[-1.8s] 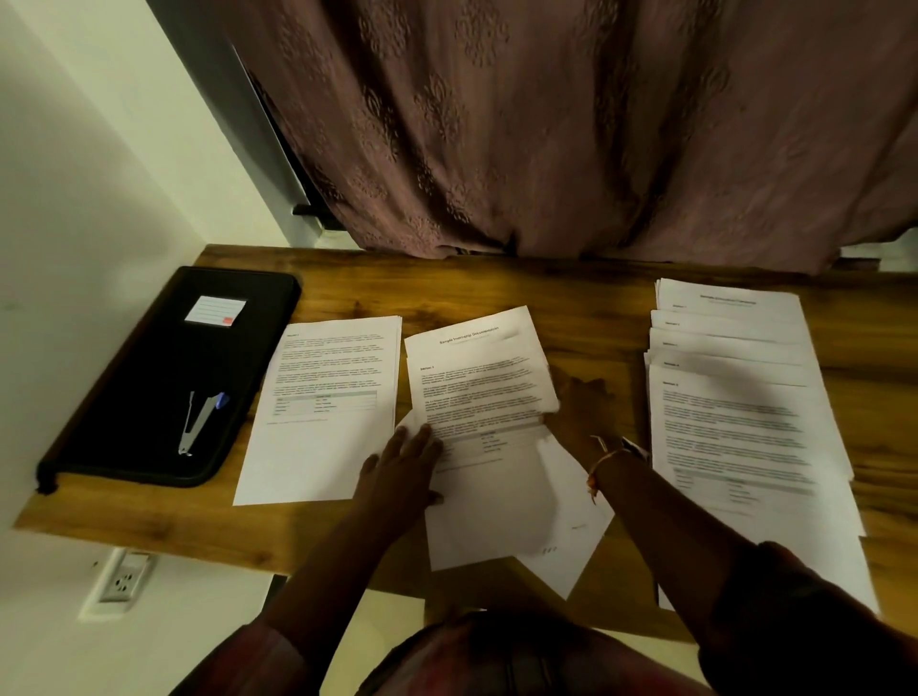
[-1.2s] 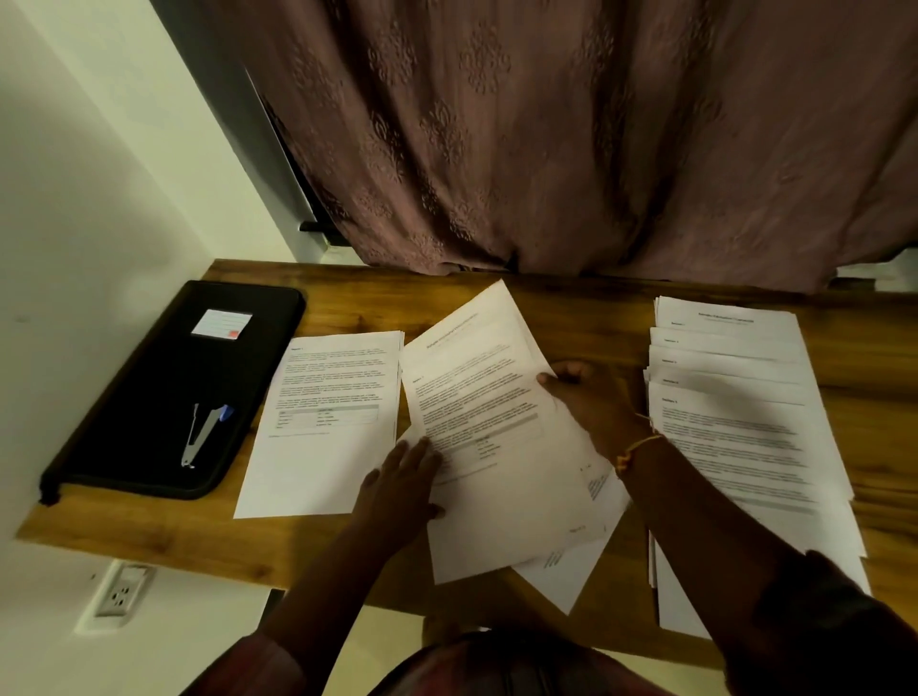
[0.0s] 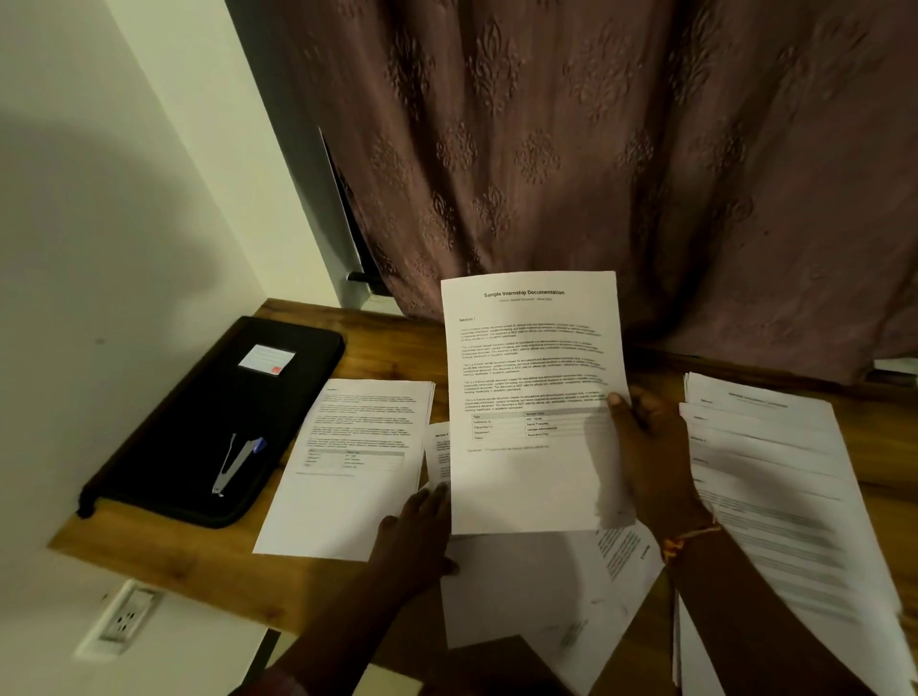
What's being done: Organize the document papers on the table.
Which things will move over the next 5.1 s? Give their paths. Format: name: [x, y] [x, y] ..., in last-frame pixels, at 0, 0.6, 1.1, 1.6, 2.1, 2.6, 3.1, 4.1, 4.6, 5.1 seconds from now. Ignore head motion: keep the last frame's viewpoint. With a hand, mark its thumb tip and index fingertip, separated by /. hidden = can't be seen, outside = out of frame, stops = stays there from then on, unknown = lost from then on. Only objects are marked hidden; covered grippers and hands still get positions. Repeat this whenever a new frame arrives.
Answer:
printed sheet with title heading: [535, 402] [530, 502] [517, 511] [523, 514] [494, 486] [460, 454] [460, 454] hidden hidden hidden
set of printed document pages: [351, 466] [351, 466] [360, 472] [361, 478] [489, 454] [542, 489] [516, 482] [488, 517] [528, 519] [563, 487]
white printed sheet: hidden hidden hidden hidden [355, 476] [367, 474] [366, 473] [392, 475] [442, 496] [432, 517]
left hand: [457, 566]/[450, 481] [436, 542]/[400, 490] [419, 542]/[401, 510] [390, 534]/[388, 510] [518, 571]/[519, 544] [358, 501]/[295, 489] [347, 507]/[299, 490] [426, 540]/[449, 549] [448, 530]/[441, 538] [413, 516]/[414, 526]
right hand: [613, 395]/[604, 386] [580, 481]/[584, 467] [557, 505]/[573, 471] [567, 513]/[585, 474] [525, 463]/[518, 449] [586, 493]/[585, 467] [556, 497]/[555, 468] [531, 508]/[528, 476] [574, 510]/[573, 492] [598, 489]/[604, 454]

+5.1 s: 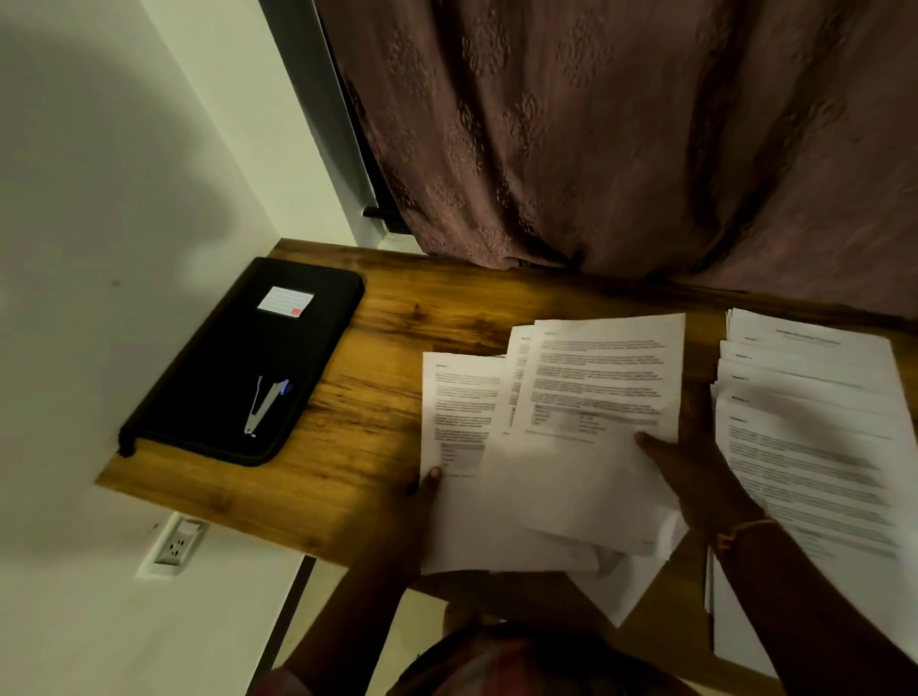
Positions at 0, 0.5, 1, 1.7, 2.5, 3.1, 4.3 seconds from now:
printed sheet with title heading: hidden hidden hidden [508, 415] [471, 404] [471, 407] hidden
set of printed document pages: [600, 428] [585, 417] [563, 418] [613, 459] [569, 467] [559, 467] [533, 466]
white printed sheet: [466, 456] [438, 440] [431, 431] hidden hidden hidden hidden
left hand: [446, 455]/[446, 465] [414, 458]/[423, 461] [413, 448]/[423, 446] [519, 490]/[502, 450] [479, 477]/[452, 440] [471, 453]/[450, 445] [459, 468]/[444, 462]
right hand: [635, 429]/[643, 394] [623, 422]/[644, 378] [597, 436]/[598, 405] [663, 459]/[658, 425] [613, 469]/[610, 446] [605, 464]/[602, 441] [568, 451]/[602, 420]

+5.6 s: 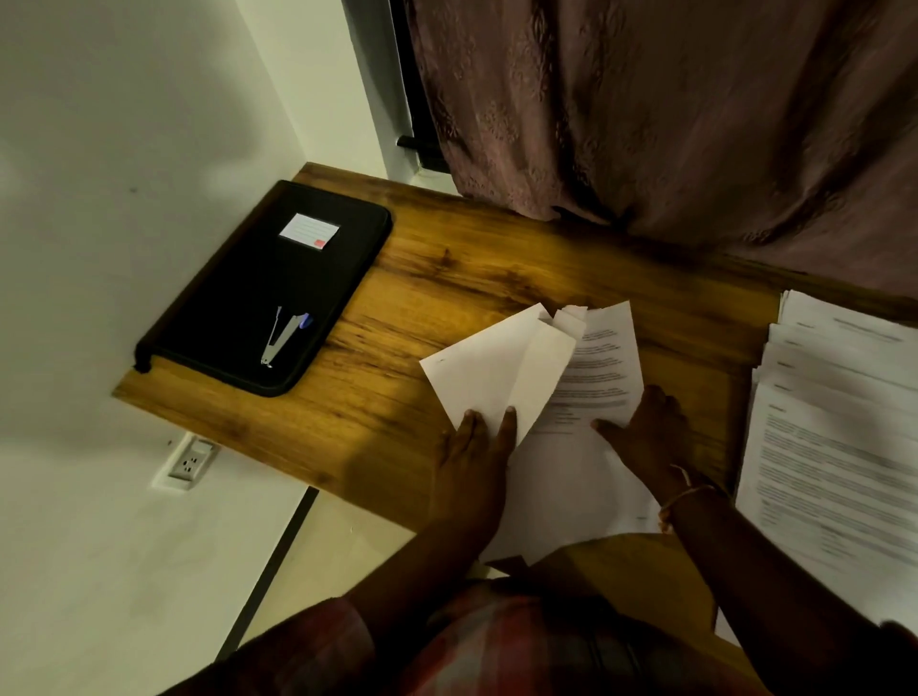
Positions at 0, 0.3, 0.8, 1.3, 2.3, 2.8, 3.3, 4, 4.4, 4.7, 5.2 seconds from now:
set of printed document pages: [577, 431] [599, 421] [596, 428] [653, 367] [660, 337] [664, 318] [576, 416] [525, 404] [516, 401] [506, 399] [549, 253]
white printed sheet: [480, 370] [480, 370] [480, 370] [543, 419] [502, 397] [480, 384] [452, 385] hidden hidden hidden hidden
left hand: [508, 458]/[500, 401] [522, 440]/[528, 399] [533, 423]/[540, 407] [503, 474]/[484, 398] unknown
right hand: [592, 423]/[637, 396] [607, 408]/[631, 390] [645, 407]/[647, 375] [685, 387]/[667, 374] unknown

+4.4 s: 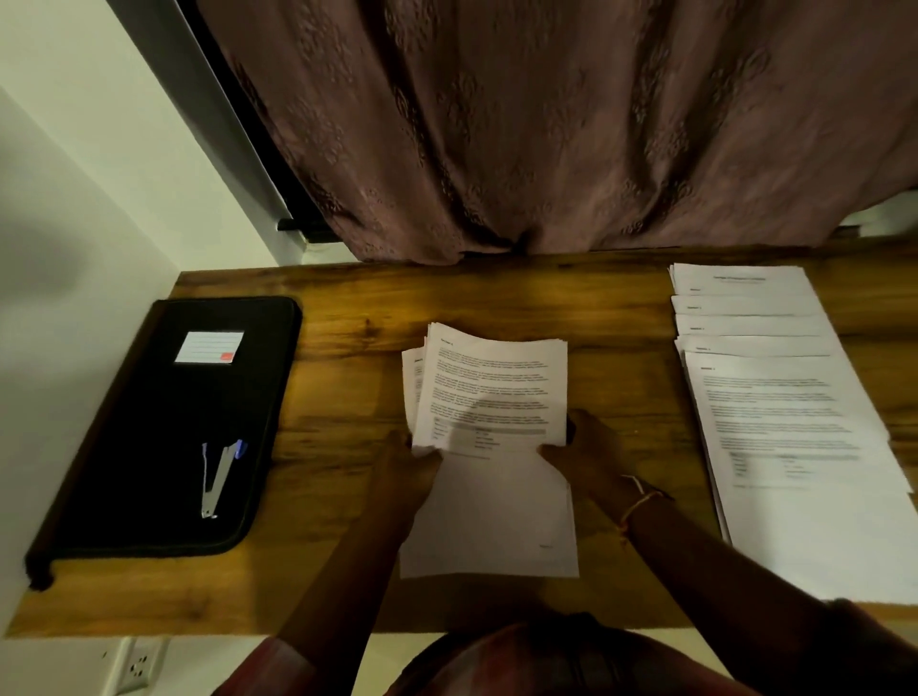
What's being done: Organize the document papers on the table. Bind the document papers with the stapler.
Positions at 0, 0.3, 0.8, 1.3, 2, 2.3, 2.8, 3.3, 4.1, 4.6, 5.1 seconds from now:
set of printed document pages: [492, 449] [478, 452] [470, 304] [467, 348] [516, 342] [727, 456] [857, 523] [850, 501] [811, 473] stops
left hand: [444, 445]/[424, 434] [422, 453]/[417, 433] [416, 355]/[395, 321] [419, 381]/[412, 350] [470, 394]/[465, 365] [592, 435]/[583, 428] [737, 518]/[719, 495] [729, 498]/[711, 469] [677, 478]/[637, 453] [395, 481]/[361, 472] [241, 477]/[194, 468]
right hand: [538, 444]/[551, 419] [527, 435]/[526, 417] [542, 345]/[561, 309] [546, 369]/[552, 342] [616, 385]/[619, 365] [774, 450]/[765, 417] [891, 511]/[878, 492] [874, 492]/[874, 465] [815, 469]/[834, 435] [472, 452]/[469, 386] [295, 442]/[309, 417]

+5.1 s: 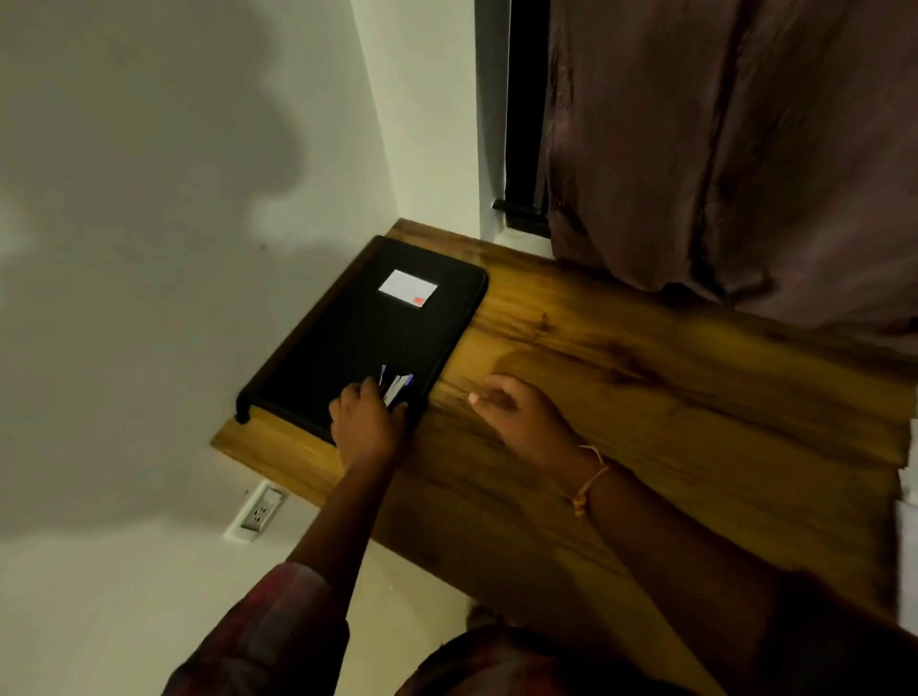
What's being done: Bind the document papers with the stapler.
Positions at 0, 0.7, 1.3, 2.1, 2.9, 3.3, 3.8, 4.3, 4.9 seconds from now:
small silver and blue stapler: [392, 392] [741, 485] outside outside outside outside [884, 532] [867, 509] [840, 484]
set of printed document pages: outside outside outside outside outside outside [726, 421] [674, 425] [694, 473]
left hand: [403, 405]/[371, 381] [753, 523]/[754, 490] outside/[890, 497] outside outside outside [650, 431]/[638, 402] [559, 370]/[570, 356] [567, 412]/[577, 403]
right hand: [471, 396]/[481, 380] [757, 471]/[724, 473] outside outside outside outside [839, 498]/[833, 514] [825, 476]/[829, 481] [818, 485]/[820, 472]

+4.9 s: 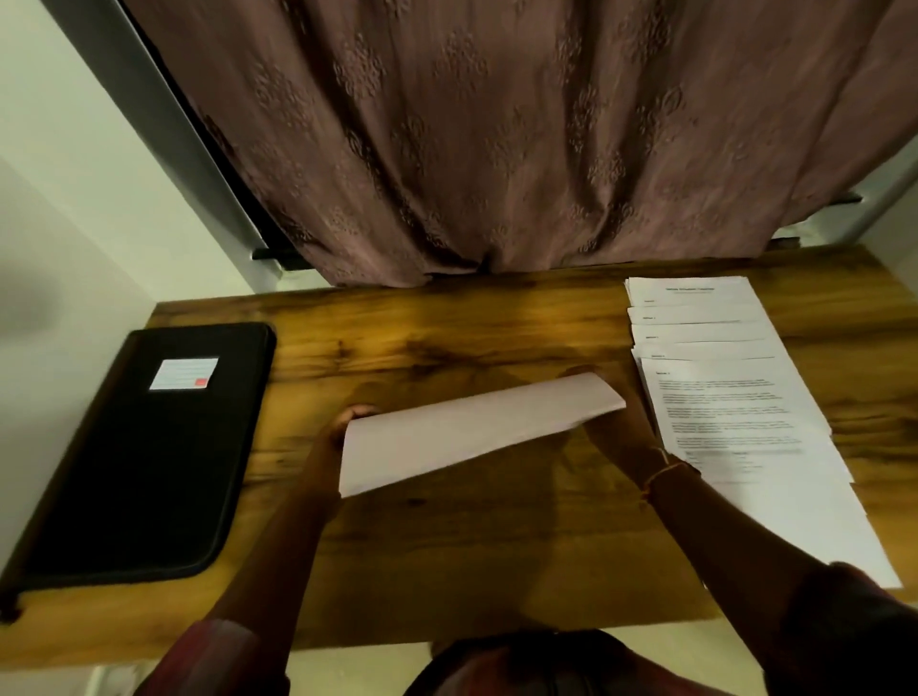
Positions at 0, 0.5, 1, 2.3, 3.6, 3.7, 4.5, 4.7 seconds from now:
small silver and blue stapler: [581, 385] [576, 376] [574, 392] [545, 444] [548, 448] [551, 448] hidden hidden
set of printed document pages: [476, 431] [469, 406] [459, 413] [478, 398] [473, 405] [472, 418] [473, 425] [473, 429]
left hand: [372, 427]/[378, 414] [380, 433]/[390, 434] [383, 454]/[391, 452] [469, 490]/[464, 479] [418, 448]/[415, 441] [393, 433]/[394, 434] [408, 412]/[407, 398] [399, 415]/[403, 406]
right hand: [561, 395]/[561, 384] [547, 387]/[553, 392] [554, 390]/[553, 393] [513, 448]/[512, 437] [520, 449]/[514, 443] [525, 450]/[517, 442] [547, 386]/[540, 382] [541, 374]/[535, 374]

